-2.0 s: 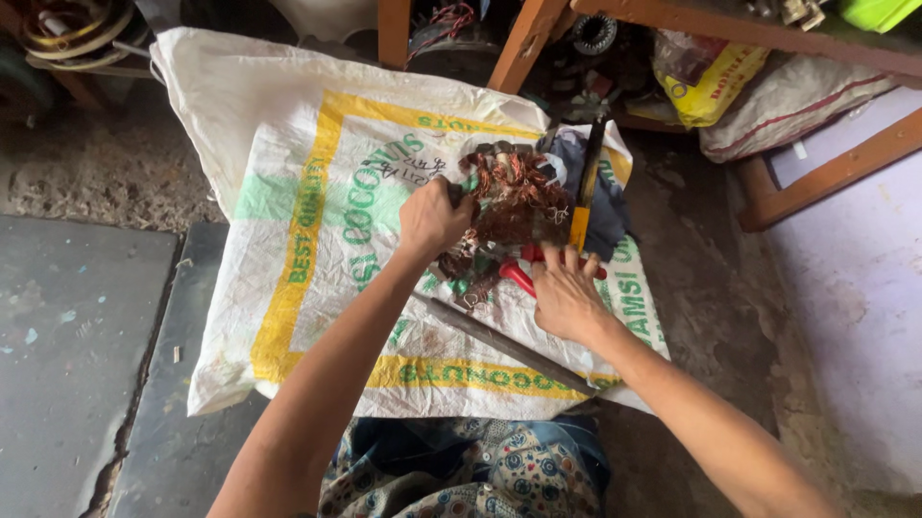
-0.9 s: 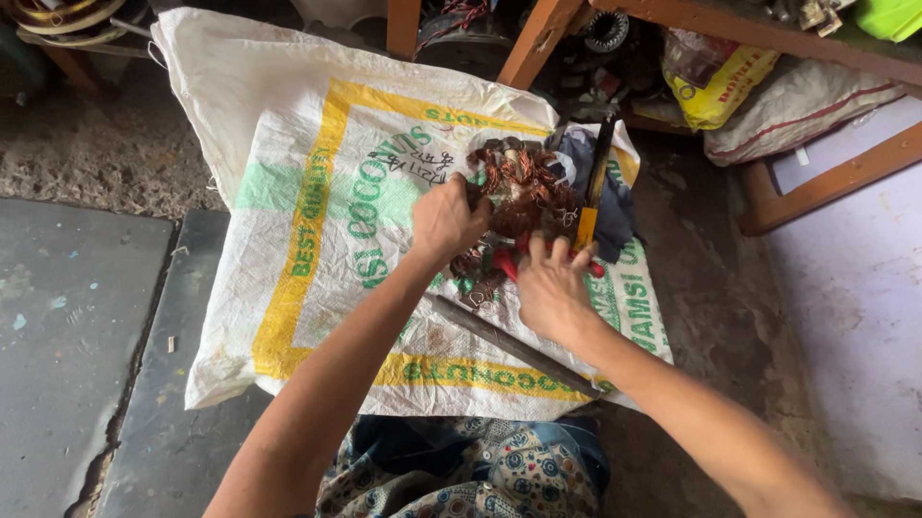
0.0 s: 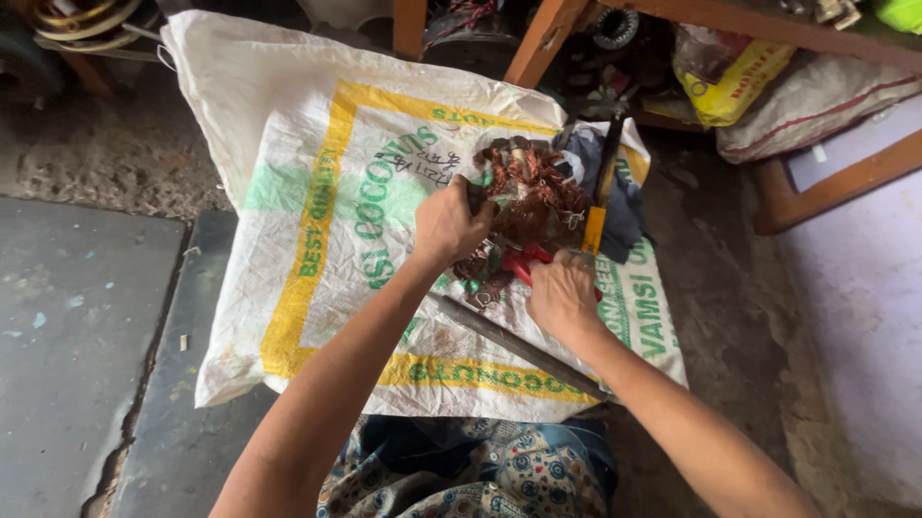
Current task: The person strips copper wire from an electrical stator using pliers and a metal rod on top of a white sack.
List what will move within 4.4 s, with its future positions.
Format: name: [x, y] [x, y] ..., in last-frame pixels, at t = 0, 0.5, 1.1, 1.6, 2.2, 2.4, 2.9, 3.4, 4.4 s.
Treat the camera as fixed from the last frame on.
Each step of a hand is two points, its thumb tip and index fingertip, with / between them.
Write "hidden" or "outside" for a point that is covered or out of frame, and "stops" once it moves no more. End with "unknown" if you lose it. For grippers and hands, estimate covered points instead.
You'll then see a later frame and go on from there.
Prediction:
red-handled pliers: [532, 263] [529, 277] [533, 278] [535, 270] [535, 263] [536, 264] [525, 259] [533, 255] [538, 283]
right hand: [552, 294]/[547, 281] [550, 298]/[536, 294] [541, 312]/[541, 306] [564, 307]/[555, 287] [572, 297]/[560, 293] [572, 299]/[559, 291] [537, 285]/[541, 274] [567, 281]/[547, 260] [545, 311]/[538, 290]

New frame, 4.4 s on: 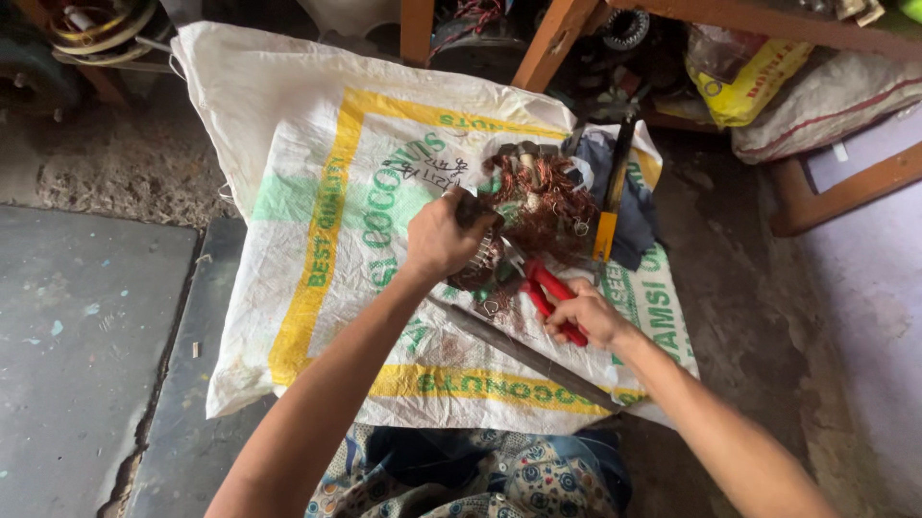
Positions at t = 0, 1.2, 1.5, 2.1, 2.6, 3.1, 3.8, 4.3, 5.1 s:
red-handled pliers: [543, 288] [532, 279] [526, 275] [585, 240] [542, 235] [569, 274] [540, 263] [540, 255] [533, 276]
stator with copper windings: [473, 245] [474, 246] [473, 242] [447, 242] [464, 239] [475, 243] [481, 245] [481, 245] [470, 241]
left hand: [490, 216]/[468, 211] [489, 221]/[461, 208] [490, 219]/[461, 202] [461, 211]/[428, 199] [486, 218]/[454, 206] [494, 215]/[467, 207] [501, 225]/[470, 213] [502, 227]/[473, 213] [490, 221]/[470, 211]
right hand: [550, 316]/[543, 295] [540, 297]/[544, 277] [552, 297]/[546, 287] [582, 271]/[582, 262] [563, 269]/[562, 267] [596, 313]/[585, 291] [562, 285]/[571, 268] [572, 277]/[574, 257] [558, 300]/[545, 293]

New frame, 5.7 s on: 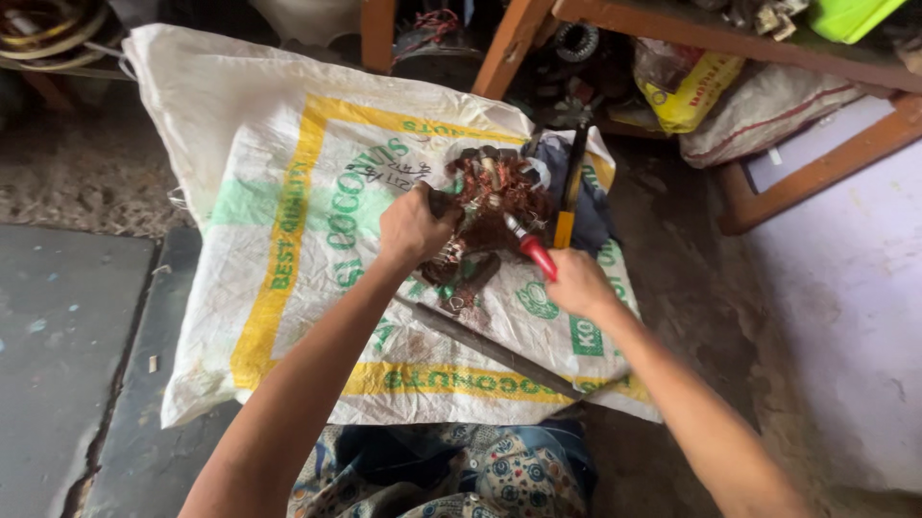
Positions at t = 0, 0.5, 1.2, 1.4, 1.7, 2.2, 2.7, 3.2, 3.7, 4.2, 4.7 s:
red-handled pliers: [537, 253] [539, 256] [511, 241] [510, 244] [516, 241] [510, 262] [536, 258] [542, 247] [535, 245] [520, 233] [508, 284]
stator with copper windings: [442, 239] [451, 245] [456, 243] [457, 243] [463, 244] [459, 242] [451, 239] [447, 245] [453, 246] [456, 248] [447, 242]
left hand: [457, 211]/[438, 206] [467, 222]/[442, 213] [475, 229]/[448, 215] [478, 228]/[449, 212] [480, 229]/[452, 206] [474, 227]/[449, 224] [465, 215]/[442, 210] [469, 222]/[446, 211] [474, 231]/[449, 213] [478, 236]/[452, 220] [462, 223]/[435, 208]
right hand: [560, 285]/[552, 284] [574, 290]/[557, 260] [532, 270]/[539, 261] [526, 271]/[535, 258] [529, 253]/[533, 239] [555, 283]/[542, 278] [545, 295]/[543, 295] [563, 286]/[568, 270] [571, 270]/[563, 255] [542, 250]/[550, 224] [528, 314]/[521, 304]

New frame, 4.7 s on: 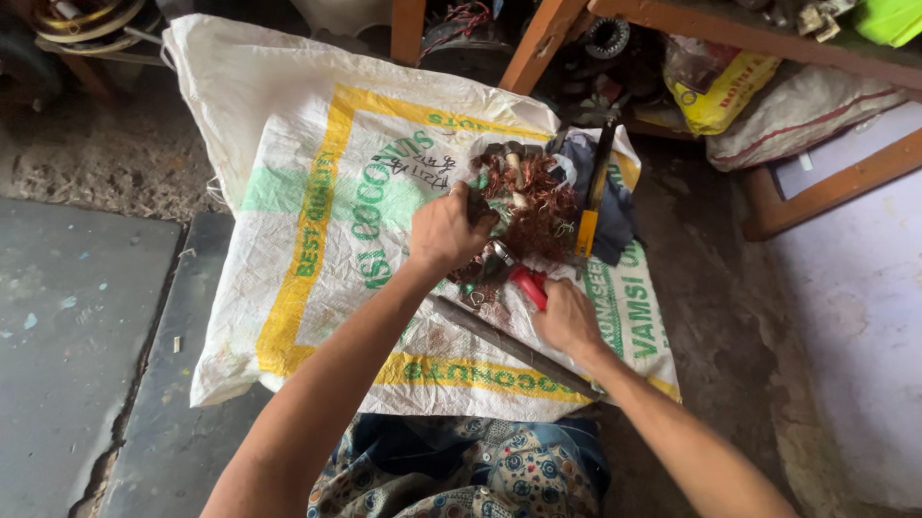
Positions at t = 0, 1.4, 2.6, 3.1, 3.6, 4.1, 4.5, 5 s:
red-handled pliers: [529, 283] [528, 293] [534, 281] [527, 272] [528, 267] [537, 265] [542, 287] [539, 270]
left hand: [486, 220]/[460, 204] [490, 224]/[462, 207] [472, 213]/[457, 201] [489, 205]/[446, 184] [482, 205]/[441, 173] [482, 216]/[458, 191] [479, 219]/[464, 199] [477, 220]/[454, 206]
right hand: [549, 314]/[541, 304] [527, 325]/[534, 327] [528, 311]/[536, 306] [522, 292]/[532, 280] [544, 280]/[547, 267] [524, 283]/[538, 291] [546, 290]/[534, 302] [557, 292]/[546, 272]

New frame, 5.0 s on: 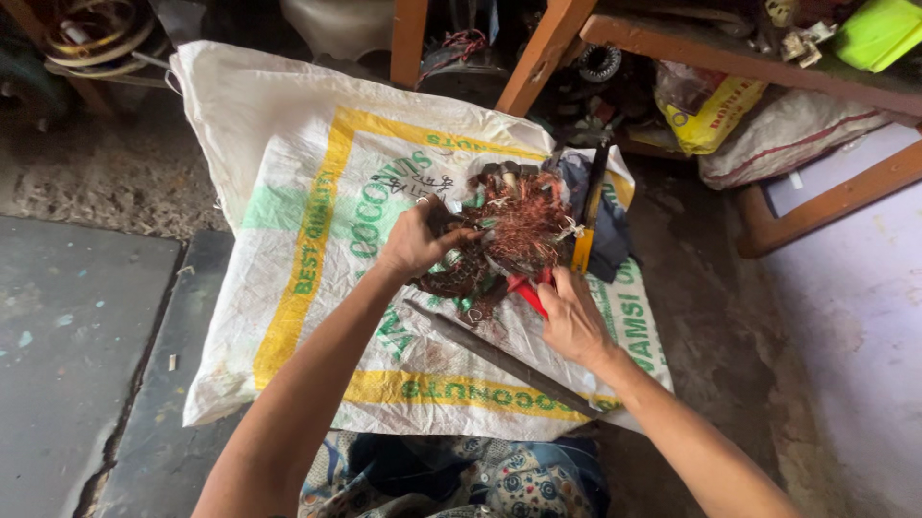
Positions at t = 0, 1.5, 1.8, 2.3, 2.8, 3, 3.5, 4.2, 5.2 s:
red-handled pliers: [530, 291] [528, 283] [528, 280] [533, 307] [541, 287] [542, 271] [543, 274] [537, 299] [544, 311]
stator with copper windings: [451, 255] [448, 257] [442, 250] [448, 258] [448, 260] [449, 256] [455, 262] [451, 258] [469, 265]
left hand: [469, 242]/[446, 228] [465, 239]/[446, 220] [463, 240]/[452, 213] [469, 240]/[458, 220] [478, 234]/[450, 209] [478, 231]/[457, 203] [462, 232]/[440, 224] [461, 241]/[448, 222] [484, 226]/[447, 218]
right hand: [549, 313]/[537, 293] [523, 304]/[544, 298] [546, 317]/[538, 303] [545, 333]/[528, 317] [561, 314]/[543, 289] [562, 297]/[535, 263] [562, 279]/[559, 268] [537, 324]/[519, 313] [541, 329]/[550, 309]

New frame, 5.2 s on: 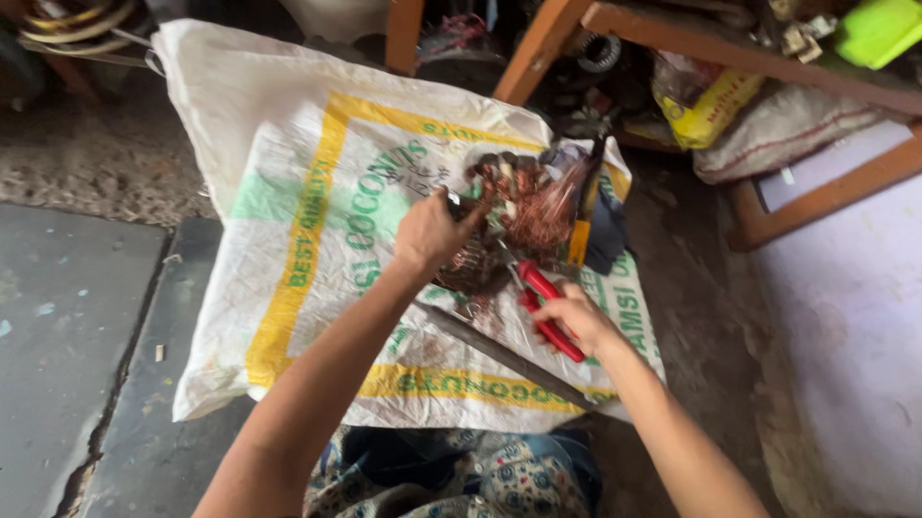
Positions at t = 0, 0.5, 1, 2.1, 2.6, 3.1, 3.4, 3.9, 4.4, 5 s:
red-handled pliers: [539, 296] [529, 290] [535, 275] [536, 307] [543, 296] [538, 278] [532, 290] [546, 262] [554, 223] [554, 261]
left hand: [482, 211]/[444, 203] [487, 210]/[440, 207] [482, 215]/[449, 207] [468, 243]/[452, 210] [486, 227]/[450, 190] [486, 218]/[435, 207] [487, 215]/[434, 210] [494, 215]/[443, 217] [508, 225]/[458, 198] [504, 243]/[461, 199]
right hand: [536, 315]/[545, 295] [542, 327]/[547, 319] [557, 299]/[553, 280] [534, 305]/[526, 326] [538, 307]/[567, 302] [548, 303]/[554, 283] [543, 317]/[539, 301] [573, 290]/[572, 274] [571, 232]/[578, 220] [603, 272]/[591, 265]

